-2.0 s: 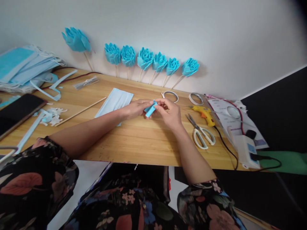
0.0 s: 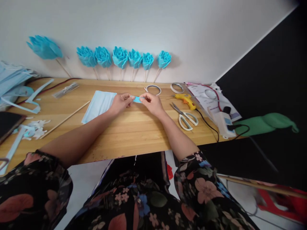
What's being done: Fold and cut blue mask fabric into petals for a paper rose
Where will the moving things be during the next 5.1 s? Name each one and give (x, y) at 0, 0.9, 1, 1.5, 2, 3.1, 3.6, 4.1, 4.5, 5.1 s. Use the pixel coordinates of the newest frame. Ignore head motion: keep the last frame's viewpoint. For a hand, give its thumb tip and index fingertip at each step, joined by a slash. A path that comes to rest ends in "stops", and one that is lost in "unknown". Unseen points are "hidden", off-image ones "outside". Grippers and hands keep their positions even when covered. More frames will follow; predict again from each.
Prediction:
left hand: (137, 97)/(131, 104) (136, 97)/(132, 103) (136, 97)/(132, 104) (136, 94)/(131, 104) (136, 94)/(133, 97) (135, 98)/(134, 96) (135, 97)/(134, 95) (132, 93)/(131, 89) (136, 98)/(134, 93) (133, 97)/(134, 95)
right hand: (140, 99)/(140, 100) (141, 98)/(140, 95) (142, 98)/(141, 94) (144, 98)/(140, 97) (143, 99)/(140, 99) (141, 99)/(139, 95) (144, 98)/(140, 98) stops

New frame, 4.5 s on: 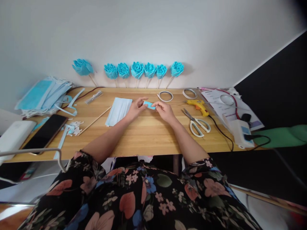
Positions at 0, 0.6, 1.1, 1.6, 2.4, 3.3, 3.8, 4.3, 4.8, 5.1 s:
folded blue and white mask fabric piece: (150, 105) (149, 105) (150, 105) (151, 108) (157, 104) (155, 104) (156, 104) (154, 105) (155, 105) (152, 107)
small pale blue mask fabric rectangle: hidden hidden hidden hidden (157, 120) (157, 120) (153, 122) (149, 123) stops
left hand: (149, 105)/(148, 99) (147, 103)/(148, 102) (150, 105)/(149, 103) (148, 104)/(147, 108) (147, 105)/(146, 110) (147, 104)/(146, 110) (149, 105)/(149, 109) (148, 110)/(153, 101) (147, 109)/(152, 105) (146, 104)/(148, 99)
right hand: (156, 106)/(152, 107) (153, 107)/(151, 105) (155, 106)/(153, 104) (156, 106)/(153, 106) (165, 103)/(164, 104) (157, 106)/(156, 108) (155, 118)/(156, 119) (156, 106)/(155, 106) (157, 102)/(156, 102) (156, 104)/(155, 103)

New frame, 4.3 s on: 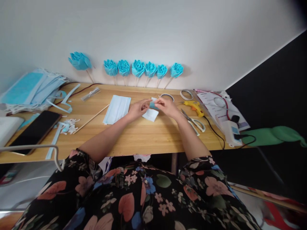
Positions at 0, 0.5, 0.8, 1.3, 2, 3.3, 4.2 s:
folded blue and white mask fabric piece: (153, 104) (154, 104) (151, 106) (148, 111) (148, 112) (156, 105) (155, 105)
left hand: (148, 109)/(152, 101) (147, 108)/(151, 104) (146, 103)/(148, 98) (145, 105)/(148, 98) (146, 99)/(147, 98) (143, 96)/(141, 98) (153, 105)/(155, 105)
right hand: (156, 105)/(154, 105) (156, 101)/(155, 101) (155, 103)/(154, 102) (148, 113)/(148, 100) (150, 111)/(148, 97) (157, 101)/(156, 106) (156, 99)/(156, 102)

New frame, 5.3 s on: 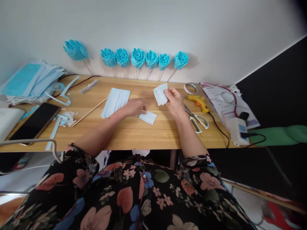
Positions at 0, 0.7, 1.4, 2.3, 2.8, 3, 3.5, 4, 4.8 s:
folded blue and white mask fabric piece: (161, 95) (150, 111) (150, 105) (150, 103) (151, 103) (152, 101) (150, 100) (148, 100) (149, 102)
small pale blue mask fabric rectangle: (148, 118) (147, 101) hidden hidden hidden hidden hidden hidden hidden
left hand: (145, 113)/(145, 112) (147, 103)/(150, 95) (149, 102)/(152, 95) (150, 100)/(152, 94) (151, 98)/(151, 93) (152, 100)/(152, 90) (149, 99)/(150, 87) (148, 104)/(148, 88) (149, 103)/(148, 100)
right hand: (164, 89)/(165, 93) (150, 107)/(150, 108) (152, 102)/(151, 98) (152, 101)/(152, 99) (153, 99)/(155, 100) (153, 98)/(157, 100) (150, 103)/(151, 101) (151, 103)/(151, 100) (152, 102)/(151, 95)

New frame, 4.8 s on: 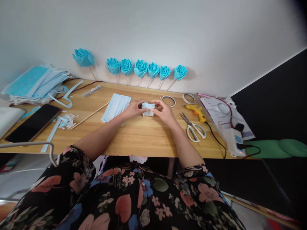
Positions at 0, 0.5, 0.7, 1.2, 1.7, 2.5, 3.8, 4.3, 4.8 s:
right hand: (151, 109)/(151, 103) (153, 109)/(156, 104) (154, 108)/(159, 106) (152, 110)/(154, 110) (151, 110)/(153, 105) (152, 109)/(154, 109) (151, 111)/(151, 108) (152, 108)/(155, 109) (153, 105)/(154, 108)

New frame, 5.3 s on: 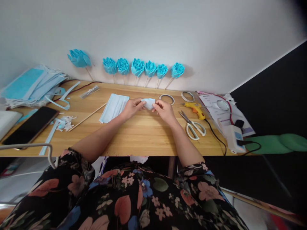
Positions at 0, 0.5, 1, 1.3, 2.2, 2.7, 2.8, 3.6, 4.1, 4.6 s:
left hand: (148, 102)/(146, 106) (146, 105)/(140, 108) (147, 108)/(143, 107) (149, 109)/(147, 108) (147, 102)/(143, 108) (145, 101)/(143, 103) (145, 101)/(143, 103) (147, 104)/(146, 102) (147, 104)/(145, 103) (147, 101)/(146, 100)

